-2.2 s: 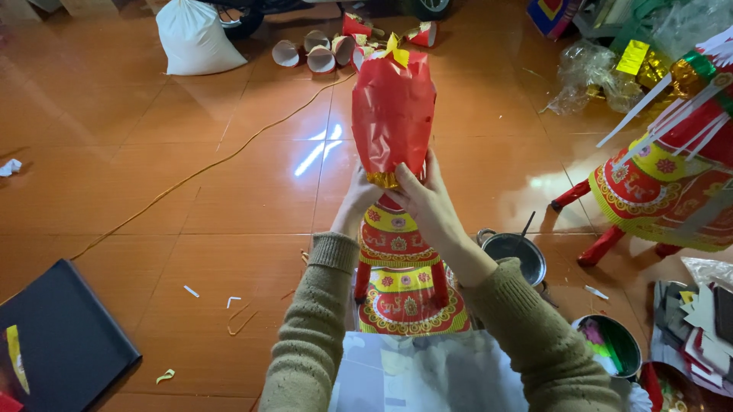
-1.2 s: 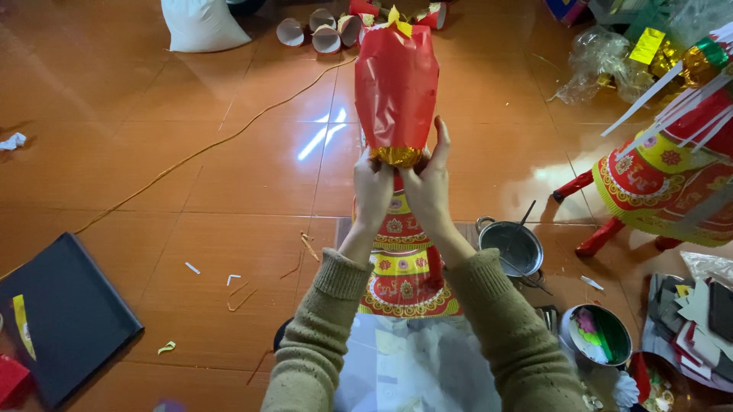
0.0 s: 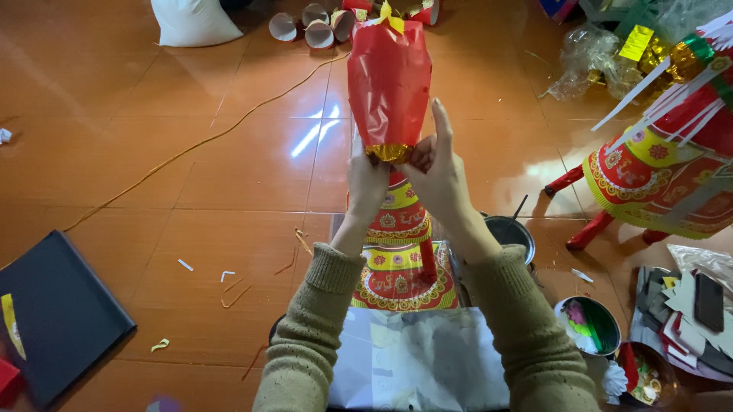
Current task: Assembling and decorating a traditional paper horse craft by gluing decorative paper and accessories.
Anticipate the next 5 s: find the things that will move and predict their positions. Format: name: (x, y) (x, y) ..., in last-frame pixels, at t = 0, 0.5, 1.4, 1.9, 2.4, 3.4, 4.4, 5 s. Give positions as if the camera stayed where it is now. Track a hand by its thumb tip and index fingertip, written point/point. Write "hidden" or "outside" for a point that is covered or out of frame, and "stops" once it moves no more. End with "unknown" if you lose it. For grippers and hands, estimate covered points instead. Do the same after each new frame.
red and yellow paper horse: (394, 174) (392, 176) (371, 171) (374, 178) (369, 176) (363, 176) stops
glue stick with white swab tip: (523, 264) (523, 264) (494, 275) (515, 159) (370, 75) (432, 52) (489, 252) hidden
left hand: (390, 158)/(381, 133) (339, 175)/(337, 154) (344, 48)/(344, 41) (353, 47)/(352, 33) (348, 50)/(349, 31) (349, 45)/(349, 30) (352, 53)/(352, 32) (357, 62)/(352, 35)
right hand: (402, 163)/(438, 104) (491, 207)/(488, 207) (497, 286)/(492, 279) (537, 199)/(528, 185) (475, 79)/(462, 62) (523, 58)/(526, 72) (495, 257)/(495, 259) (407, 115)/(396, 88)

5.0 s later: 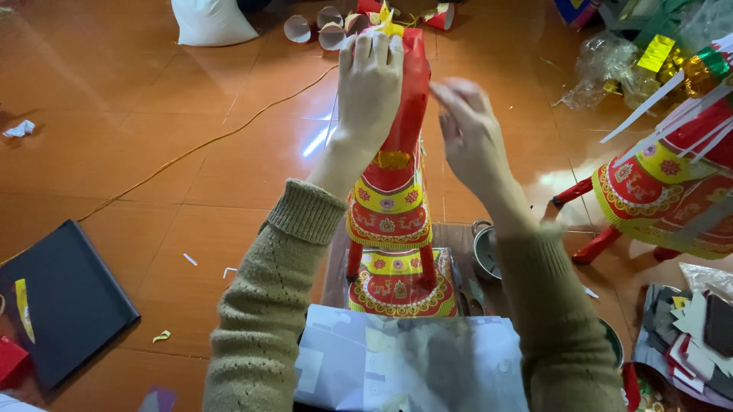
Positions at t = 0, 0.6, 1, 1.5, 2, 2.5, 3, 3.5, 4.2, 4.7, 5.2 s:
left hand: (395, 62)/(393, 34) (386, 63)/(387, 3) (385, 64)/(389, 4) (380, 62)/outside (392, 61)/(392, 0) (381, 61)/outside (391, 58)/outside (373, 46)/(384, 13) (374, 32)/(378, 24) (372, 42)/(381, 31) (371, 49)/(382, 24)
right hand: (443, 117)/(434, 89) (426, 61)/(400, 39) (426, 58)/(404, 37) (422, 61)/(403, 26) (424, 56)/(402, 18) (425, 44)/(408, 9) (422, 54)/(398, 16) (464, 112)/(467, 78) (414, 47)/(392, 22) (409, 51)/(388, 35) (411, 47)/(386, 33)

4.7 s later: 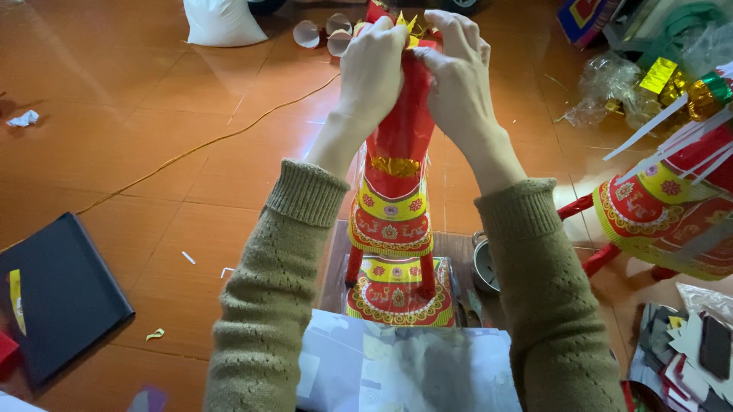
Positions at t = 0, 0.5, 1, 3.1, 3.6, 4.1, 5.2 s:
red and yellow paper horse: (393, 184) (393, 185) (396, 187) hidden hidden hidden (379, 199)
left hand: (392, 55)/(401, 46) (392, 63)/(405, 39) (383, 68)/(396, 45) unknown
right hand: (429, 67)/(410, 50) (432, 63)/(407, 48) (436, 64)/(410, 47) (466, 288)/(460, 276) (464, 292)/(455, 283) (458, 293)/(449, 285) (506, 302)/(501, 296)

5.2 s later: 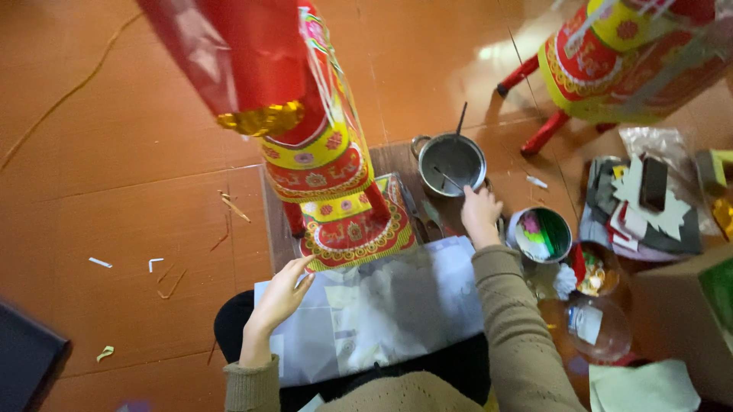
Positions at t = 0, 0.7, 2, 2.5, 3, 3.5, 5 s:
red and yellow paper horse: (300, 135) (319, 118) (321, 120) (324, 123) (321, 125) (321, 124) (305, 127)
glue stick with white swab tip: (457, 185) (444, 106) outside outside (290, 30) (243, 64) (364, 125)
left hand: (312, 279)/(316, 256) (266, 106)/(255, 66) (271, 72)/(281, 56) (277, 87)/(298, 69) (277, 90)/(288, 63) (294, 102)/(299, 76) (264, 129)/(273, 118)
right hand: (469, 197)/(464, 192) (472, 145)/(464, 134) (419, 38)/(399, 28) outside outside outside/(333, 27) (387, 157)/(370, 148)

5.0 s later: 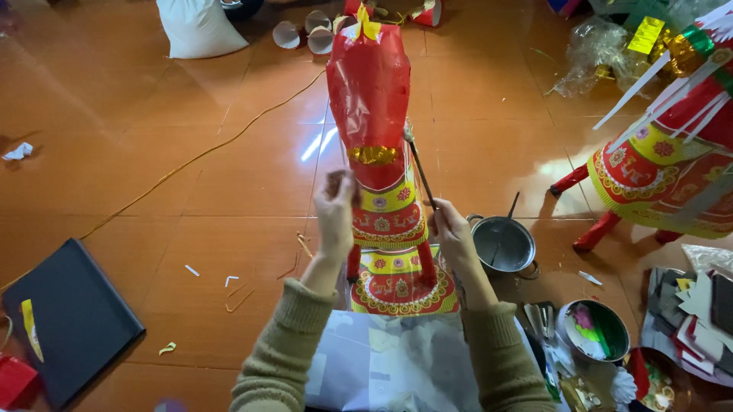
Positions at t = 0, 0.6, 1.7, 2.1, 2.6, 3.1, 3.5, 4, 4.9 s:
red and yellow paper horse: (380, 175) (383, 173) (382, 178) (386, 176) (384, 179) (395, 172) (398, 174) (390, 173) (376, 176)
glue stick with white swab tip: (424, 180) (448, 221) (485, 217) (457, 196) (423, 202) (382, 213) (425, 213) (456, 208) (413, 166)
left hand: (353, 171)/(359, 166) (391, 155)/(386, 169) (400, 162)/(397, 169) (397, 163)/(402, 178) (397, 166)/(397, 170) (351, 167)/(371, 156) (345, 156)/(378, 153) (385, 156)/(390, 144) (357, 162)/(368, 156)
right hand: (436, 212)/(424, 202) (461, 250)/(448, 242) (494, 249)/(485, 238) (467, 232)/(456, 218) (433, 236)/(423, 226) (399, 241)/(388, 231) (432, 251)/(422, 234) (462, 236)/(453, 224) (425, 198)/(419, 184)

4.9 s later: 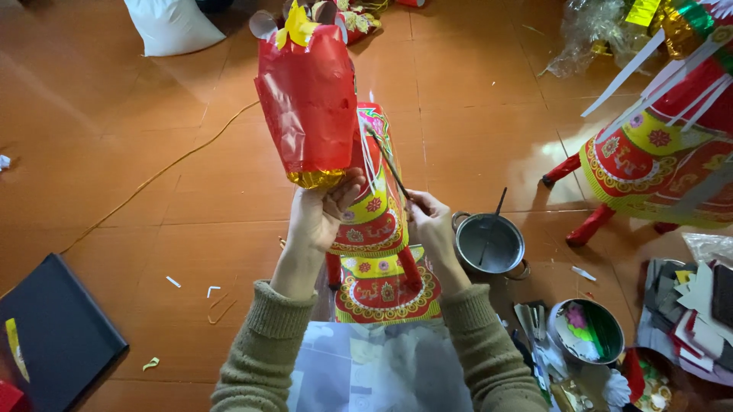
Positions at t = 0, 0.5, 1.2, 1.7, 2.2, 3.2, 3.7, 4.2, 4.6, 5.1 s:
red and yellow paper horse: (349, 183) (341, 191) (376, 197) (366, 179) (346, 189) (349, 210) stops
glue stick with white swab tip: (392, 169) (479, 258) (496, 154) (287, 34) (286, 57) (486, 260) (484, 265) (481, 271) (479, 277) (479, 277)
left hand: (326, 170)/(339, 162) (323, 221)/(343, 214) (324, 289)/(313, 267) (333, 277)/(329, 255) (325, 288)/(326, 273) (408, 337)/(406, 332) (394, 327)/(387, 328) (319, 320)/(319, 310) (170, 390)/(158, 379) (351, 308)/(351, 299)
right hand: (406, 205)/(399, 190) (492, 265)/(485, 262) (522, 209)/(512, 206) (269, 97)/(265, 87) (263, 105)/(254, 98) (498, 276)/(494, 265) unknown

